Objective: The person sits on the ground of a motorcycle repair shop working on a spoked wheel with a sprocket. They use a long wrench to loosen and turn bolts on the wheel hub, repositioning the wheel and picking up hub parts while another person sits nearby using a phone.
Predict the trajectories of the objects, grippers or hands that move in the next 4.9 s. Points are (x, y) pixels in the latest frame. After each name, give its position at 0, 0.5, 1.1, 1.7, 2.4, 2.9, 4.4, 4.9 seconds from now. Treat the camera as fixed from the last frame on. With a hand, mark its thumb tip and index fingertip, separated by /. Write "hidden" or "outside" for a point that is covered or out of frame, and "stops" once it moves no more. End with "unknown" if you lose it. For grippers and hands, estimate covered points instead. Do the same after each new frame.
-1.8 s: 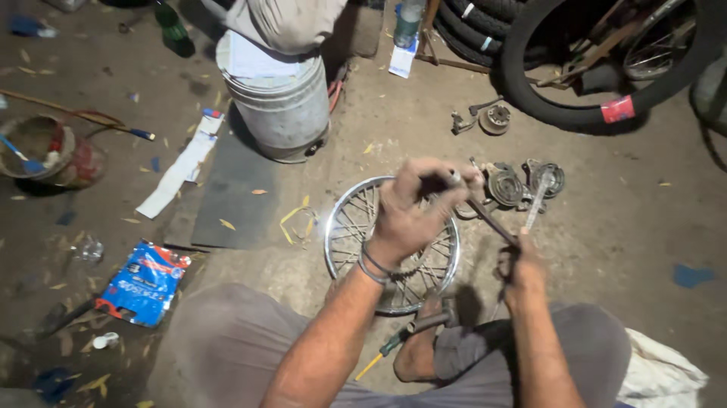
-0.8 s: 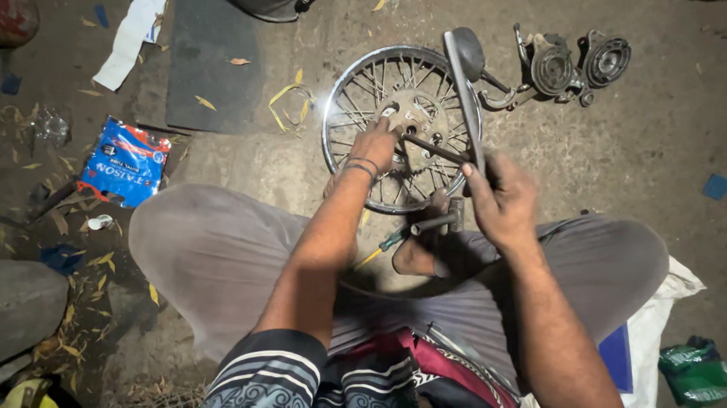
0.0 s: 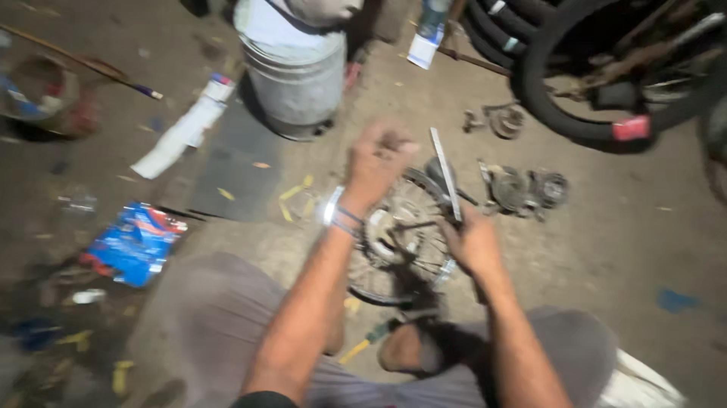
T-handle socket wrench: (454, 219) (456, 217) (441, 213) (449, 217) (452, 212) (448, 211) (446, 215) (435, 198)
left hand: (417, 147)/(409, 135) outside (468, 203)/(455, 194) (462, 184)/(453, 181) (452, 196)/(431, 193) (442, 196)/(418, 196) (462, 274)/(454, 261) (440, 165)/(429, 155)
right hand: (442, 222)/(453, 208) (444, 228)/(459, 216) (425, 228)/(447, 218) (439, 243)/(457, 231) (476, 233)/(485, 220) (467, 240)/(482, 237) (436, 224)/(444, 194) (416, 243)/(444, 193)

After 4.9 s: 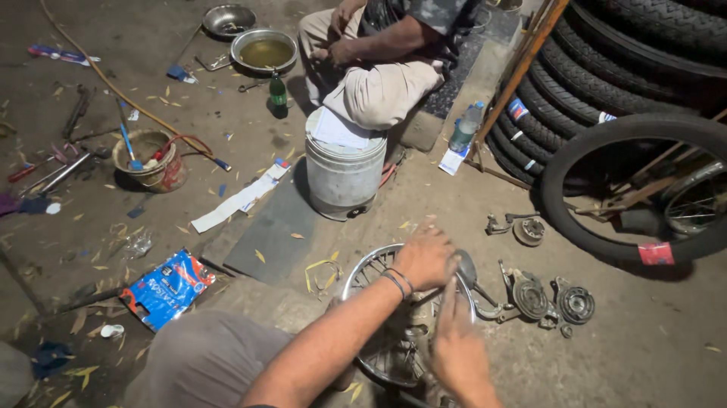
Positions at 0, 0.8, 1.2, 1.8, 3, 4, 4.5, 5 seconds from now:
T-handle socket wrench: (451, 288) (447, 306) (441, 294) (442, 287) (443, 291) (455, 294) (444, 288) (440, 303)
left hand: (458, 257)/(449, 247) (437, 339)/(438, 340) (454, 330)/(446, 327) (435, 270)/(414, 261) (451, 247)/(436, 248) (451, 340)/(437, 329) (443, 255)/(424, 248) (420, 329)/(416, 320)
right hand: (429, 330)/(459, 283) (444, 289)/(481, 266) (432, 310)/(427, 271) (461, 267)/(466, 271) (438, 331)/(453, 293) (448, 295)/(438, 259) (449, 310)/(447, 274) (471, 283)/(503, 247)

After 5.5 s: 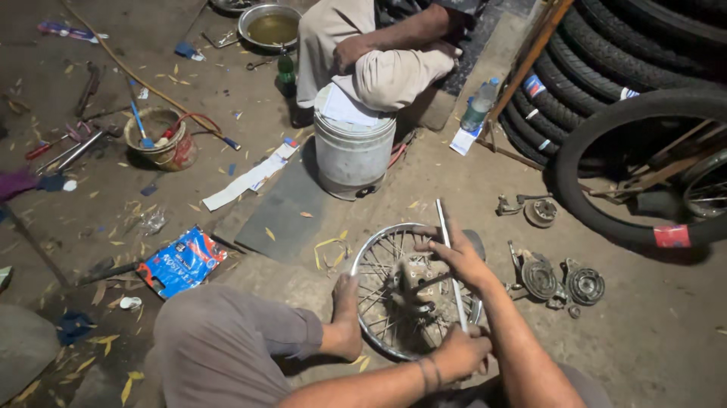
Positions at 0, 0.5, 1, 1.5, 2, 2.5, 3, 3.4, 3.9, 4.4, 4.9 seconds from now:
T-handle socket wrench: (454, 278) (459, 293) (451, 263) (448, 274) (457, 279) (464, 283) (455, 280) (452, 281) (459, 293) (473, 292) (474, 275)
left hand: (490, 344)/(492, 356) (481, 253)/(476, 239) (459, 230)/(433, 225) (436, 290)/(427, 291) (464, 328)/(460, 341) (496, 344)/(488, 341) (470, 236)/(454, 229) (438, 297)/(422, 282) (466, 346)/(457, 352) (460, 292)/(447, 275) (495, 247)/(482, 234)
right hand: (436, 246)/(437, 217) (443, 258)/(450, 239) (440, 285)/(441, 244) (481, 263)/(500, 236) (445, 246)/(456, 230) (449, 282)/(463, 255) (450, 288)/(460, 269) (489, 238)/(495, 235) (464, 243)/(493, 214) (460, 247)/(460, 241) (442, 296)/(477, 261)

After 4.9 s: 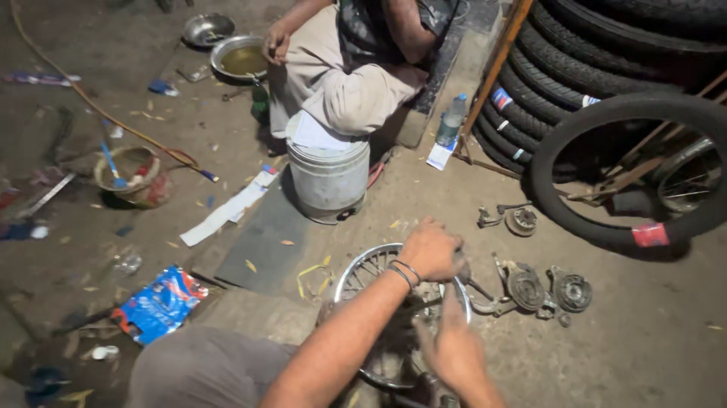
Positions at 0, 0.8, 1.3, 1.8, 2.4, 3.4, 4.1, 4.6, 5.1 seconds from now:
T-handle socket wrench: (450, 295) (432, 303) (439, 313) (447, 314) (452, 318) (436, 298) (481, 255) (482, 243) (454, 296)
left hand: (467, 264)/(454, 251) (411, 325)/(413, 318) (346, 304)/(341, 301) (337, 314)/(331, 307) (458, 293)/(455, 279) (410, 330)/(410, 330) (436, 287)/(436, 271) (450, 276)/(438, 243) (450, 250)/(436, 249)
right hand: (419, 320)/(452, 279) (460, 287)/(490, 252) (413, 271)/(437, 220) (411, 283)/(415, 232) (423, 274)/(429, 240) (466, 275)/(479, 261) (458, 245)/(458, 236) (458, 235)/(467, 226) (454, 319)/(464, 294)

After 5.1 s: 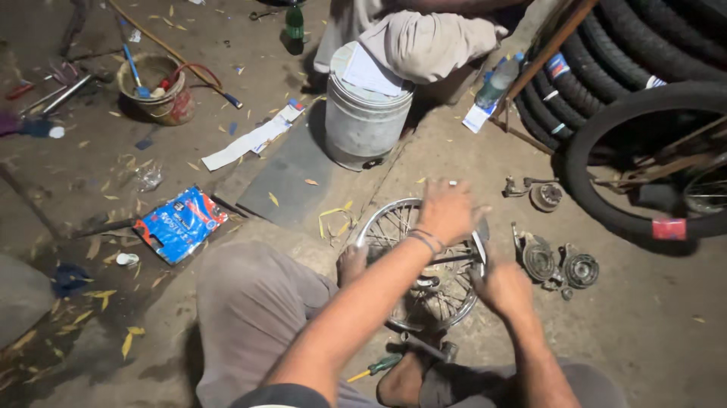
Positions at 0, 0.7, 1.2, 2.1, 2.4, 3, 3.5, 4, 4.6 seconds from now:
T-handle socket wrench: (477, 254) (473, 258) (467, 262) (488, 260) (479, 262) (447, 241) (474, 274) (501, 289) (517, 311)
left hand: (485, 210)/(469, 207) (468, 311)/(452, 277) (459, 281)/(455, 272) (480, 314)/(477, 268) (490, 254)/(485, 253) (466, 252)/(461, 254) (472, 285)/(465, 280) (385, 260)/(382, 262) (418, 283)/(420, 269)
right hand: (472, 275)/(484, 254) (461, 264)/(476, 231) (493, 245)/(500, 215) (483, 239)/(504, 212) (444, 303)/(447, 287) (567, 244)/(556, 266) (467, 279)/(488, 275) (494, 305)/(502, 298) (509, 315)/(511, 310)

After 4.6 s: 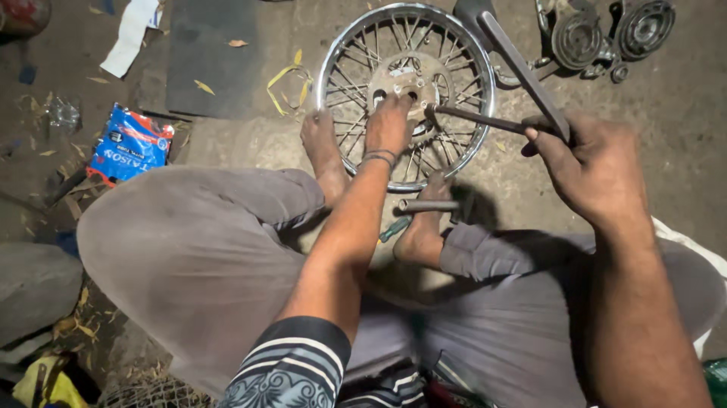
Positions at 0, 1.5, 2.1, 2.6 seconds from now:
T-handle socket wrench: (545, 125) (497, 91) (450, 93) outside
spoked wheel with sprocket: (404, 96) (407, 92) (407, 96) (408, 111)
left hand: (411, 119)/(409, 100) (431, 71)/(420, 52) (387, 80)/(382, 81) outside
right hand: (532, 137)/(536, 125) (488, 106)/(486, 102) (458, 109)/(444, 93) (571, 9)/outside

